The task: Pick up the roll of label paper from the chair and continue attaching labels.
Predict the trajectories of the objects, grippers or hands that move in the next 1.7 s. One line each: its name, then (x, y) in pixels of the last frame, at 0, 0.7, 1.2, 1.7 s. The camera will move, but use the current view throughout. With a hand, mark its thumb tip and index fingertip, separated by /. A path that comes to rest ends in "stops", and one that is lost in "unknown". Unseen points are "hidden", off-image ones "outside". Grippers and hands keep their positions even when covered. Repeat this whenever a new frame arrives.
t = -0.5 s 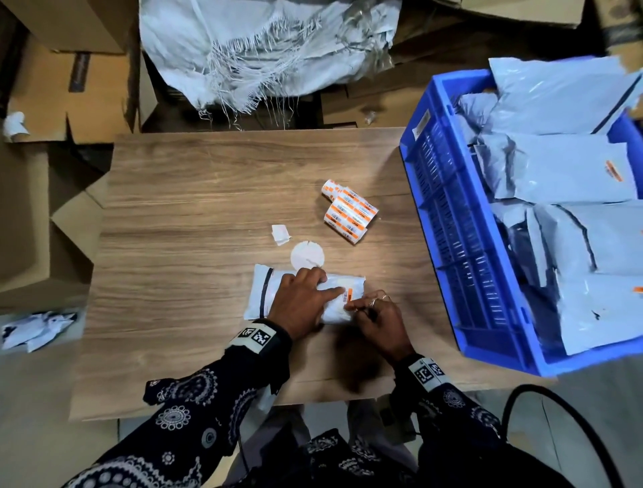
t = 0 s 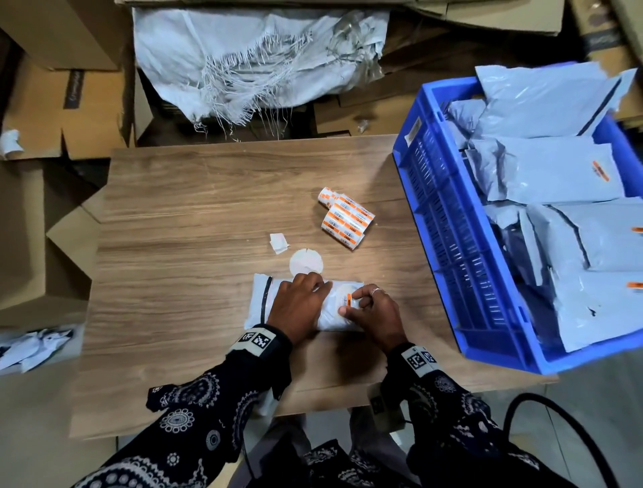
white mailer bag with black stripe and orange label: (306, 304) (316, 311) (442, 210) (624, 229)
left hand: (319, 310)/(327, 285) (320, 310)/(314, 292) (456, 190)/(441, 149) (597, 217)/(611, 188)
right hand: (340, 312)/(353, 301) (341, 311)/(363, 288) (475, 217)/(507, 182) (632, 237)/outside

